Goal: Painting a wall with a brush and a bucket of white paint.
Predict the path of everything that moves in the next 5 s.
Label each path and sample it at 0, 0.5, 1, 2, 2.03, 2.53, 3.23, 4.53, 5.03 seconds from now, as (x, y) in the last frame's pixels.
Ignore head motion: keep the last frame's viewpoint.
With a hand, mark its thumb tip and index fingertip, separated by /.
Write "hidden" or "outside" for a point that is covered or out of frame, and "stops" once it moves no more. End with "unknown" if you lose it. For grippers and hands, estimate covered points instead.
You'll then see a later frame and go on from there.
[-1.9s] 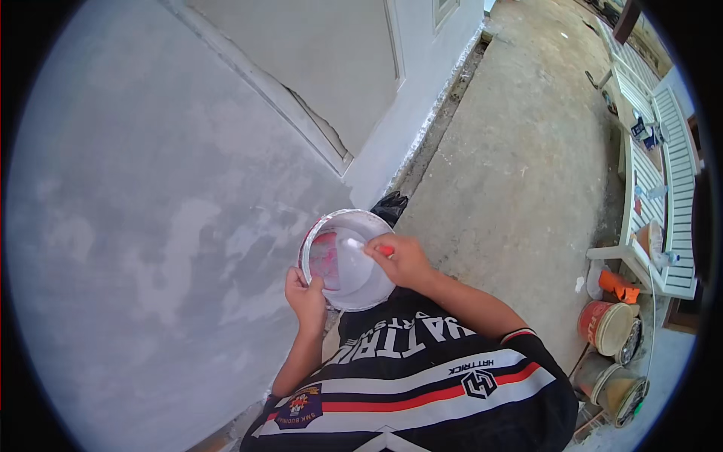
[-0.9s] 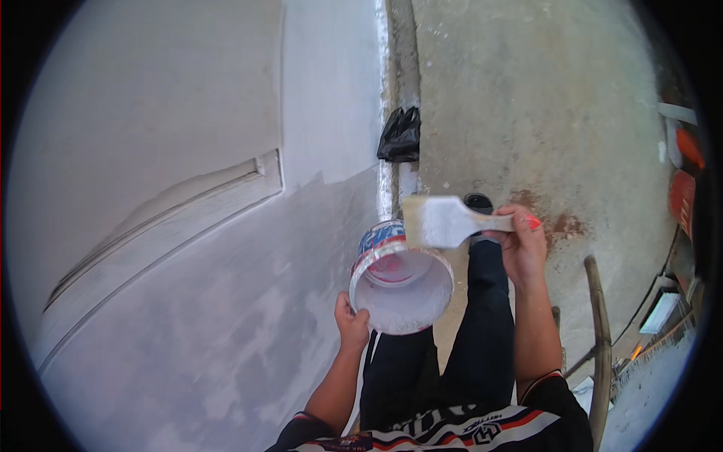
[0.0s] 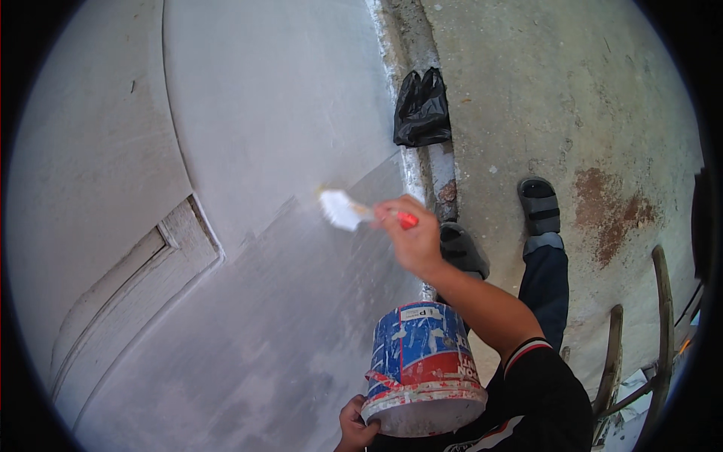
blue and red paint bucket: (423, 367) (425, 348) (434, 345) (430, 340) (431, 340) (422, 366) (413, 390) (432, 367) (455, 356)
paintbrush with red-tipped handle: (356, 211) (405, 167) (380, 190) (411, 167) (412, 164) (365, 191) (305, 255) (367, 196) (413, 158)
left hand: (376, 419)/(365, 411) (388, 396)/(375, 394) (396, 394)/(385, 394) (391, 381)/(386, 382) (392, 381)/(387, 382) (385, 423)/(374, 408) (381, 439)/(363, 434) (399, 425)/(383, 405) (396, 409)/(399, 391)
right hand: (385, 211)/(382, 207) (427, 162)/(423, 161) (409, 187)/(404, 186) (430, 163)/(428, 162) (431, 161)/(428, 160) (395, 181)/(391, 179) (357, 247)/(352, 239) (411, 178)/(403, 178) (425, 157)/(424, 156)

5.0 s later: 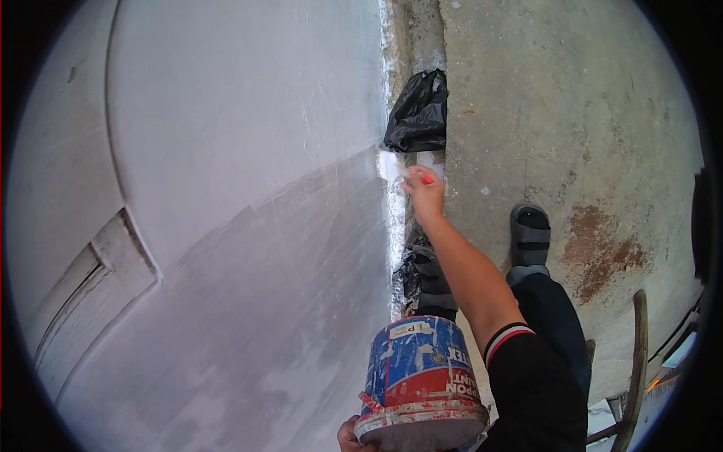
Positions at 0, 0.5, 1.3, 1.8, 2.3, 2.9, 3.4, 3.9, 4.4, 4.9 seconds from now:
blue and red paint bucket: (420, 382) outside hidden hidden hidden hidden hidden hidden hidden hidden
paintbrush with red-tipped handle: (398, 169) (558, 399) hidden hidden hidden hidden hidden hidden hidden hidden
left hand: (356, 430)/(361, 411) outside unknown
right hand: (412, 170)/(410, 169) (658, 378)/(640, 362) unknown

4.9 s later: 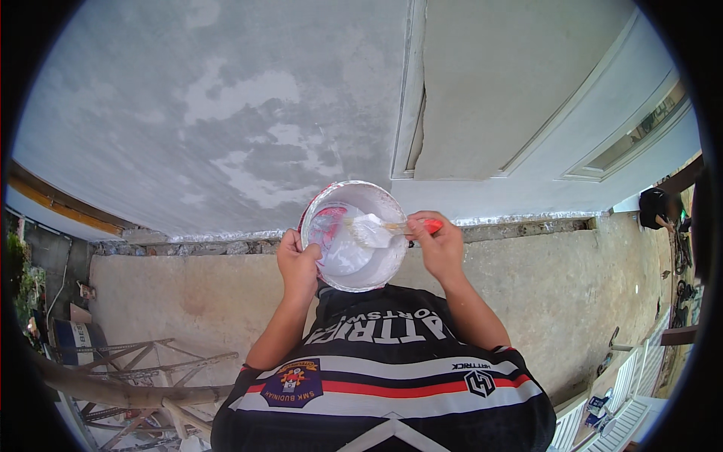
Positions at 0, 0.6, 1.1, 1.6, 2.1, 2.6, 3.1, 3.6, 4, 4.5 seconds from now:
blue and red paint bucket: (352, 235) (353, 248) (348, 251) (364, 252) (406, 254) (426, 241) (404, 241) (386, 264) (383, 267) (383, 258)
paintbrush with red-tipped handle: (382, 229) (365, 241) (361, 250) (377, 240) (405, 252) (416, 241) (415, 251) (392, 285) (387, 282) (378, 276)
left hand: (317, 248)/(301, 250) (319, 260)/(303, 261) (314, 265)/(299, 266) (327, 262)/(313, 262) (352, 258)/(342, 252) (364, 244)/(353, 239) (366, 253)/(362, 246) (365, 270)/(364, 265) (358, 264)/(358, 260) (375, 243)/(373, 243)
right hand: (409, 224)/(409, 220) (378, 252)/(380, 243) (375, 257)/(377, 251) (389, 252)/(392, 246) (414, 255)/(418, 251) (422, 243)/(425, 239) (421, 257)/(424, 255) (397, 293)/(398, 293) (388, 288)/(389, 288) (376, 285)/(379, 283)

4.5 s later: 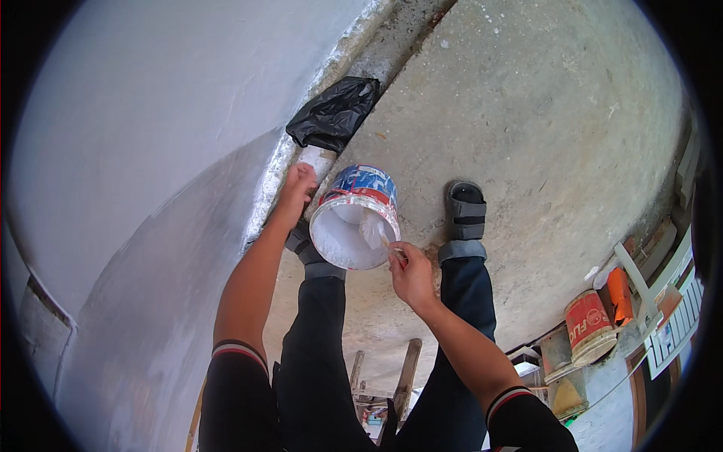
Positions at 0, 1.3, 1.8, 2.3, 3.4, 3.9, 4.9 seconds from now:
paintbrush with red-tipped handle: (378, 235) (355, 241) (363, 222) (351, 217) (341, 230) (349, 222) (347, 230)
black plastic bag: (333, 114) (257, 240) (261, 229) stops
left hand: (311, 178)/(309, 176) (246, 290)/(234, 272) (306, 381)/(292, 363) (322, 375)/(302, 354) (442, 354)/(440, 290) (439, 327)/(448, 275) (421, 320)/(434, 281)
right hand: (392, 256)/(392, 245) (367, 262)/(369, 257) (360, 238)/(368, 237) (354, 235)/(359, 241) (362, 249)/(365, 246) (351, 247)/(356, 243) (355, 254)/(358, 247)

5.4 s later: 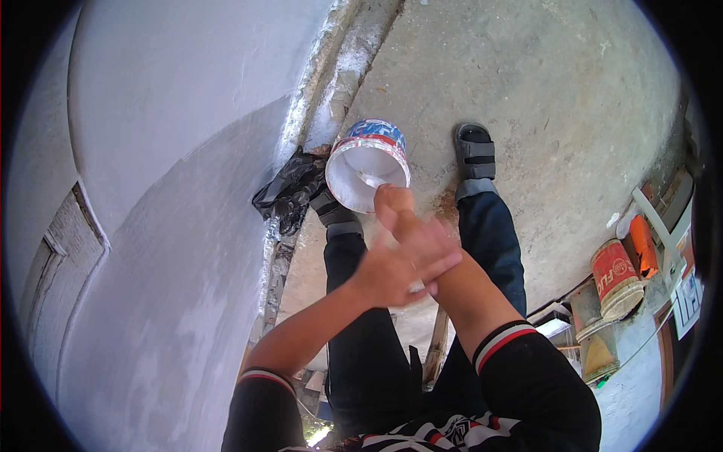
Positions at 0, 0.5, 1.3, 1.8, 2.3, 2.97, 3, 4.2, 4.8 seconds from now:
paintbrush with red-tipped handle: (371, 180) (358, 178) (367, 176) (282, 168) (224, 161) (257, 126) (252, 125) (164, 208) (173, 171)
left hand: (408, 248)/(408, 209) (377, 242)/(380, 200) (335, 311)/(314, 291) (352, 323)/(336, 300) (341, 304)/(330, 285) (351, 305)/(345, 287) (352, 305)/(346, 286) (347, 306)/(343, 287) (363, 314)/(359, 295)
right hand: (377, 200)/(381, 189) (372, 202)/(377, 190) (385, 199)/(390, 197) (316, 188)/(319, 188) (262, 189)/(268, 188) (282, 144)/(296, 147) (276, 144)/(290, 147) (219, 216)/(223, 204) (224, 180)/(228, 171)

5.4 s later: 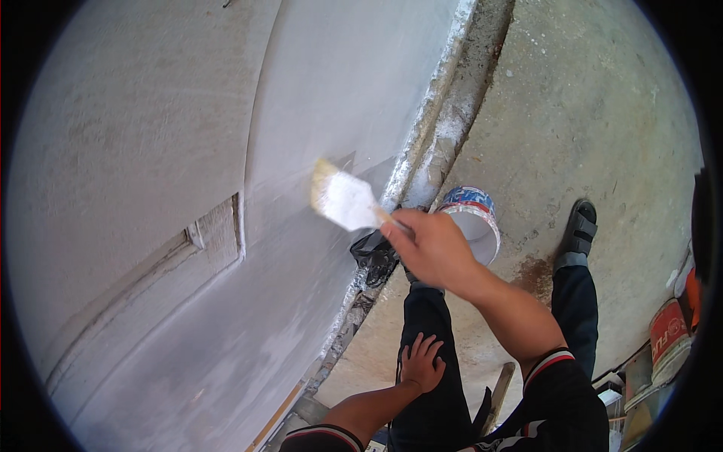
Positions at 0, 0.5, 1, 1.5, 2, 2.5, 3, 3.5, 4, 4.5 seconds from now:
paintbrush with red-tipped handle: (352, 202) (397, 165) (362, 200) (406, 159) (383, 186) (419, 150) (421, 161) (417, 161) (421, 157) (365, 182)
left hand: (438, 361)/(440, 342) (434, 359)/(437, 340) (429, 354)/(432, 334) (415, 366)/(415, 343) (414, 363)/(415, 340) (401, 370)/(401, 346) (404, 369)/(403, 345) (421, 370)/(422, 346) (428, 367)/(427, 343) (436, 364)/(435, 343)
right hand: (389, 228)/(398, 227) (416, 181)/(421, 186) (396, 221)/(401, 224) (423, 172)/(427, 176) (406, 202)/(410, 206) (430, 164)/(433, 166) (427, 176)/(431, 181) (424, 173)/(429, 176) (427, 169)/(430, 172) (400, 205)/(406, 205)

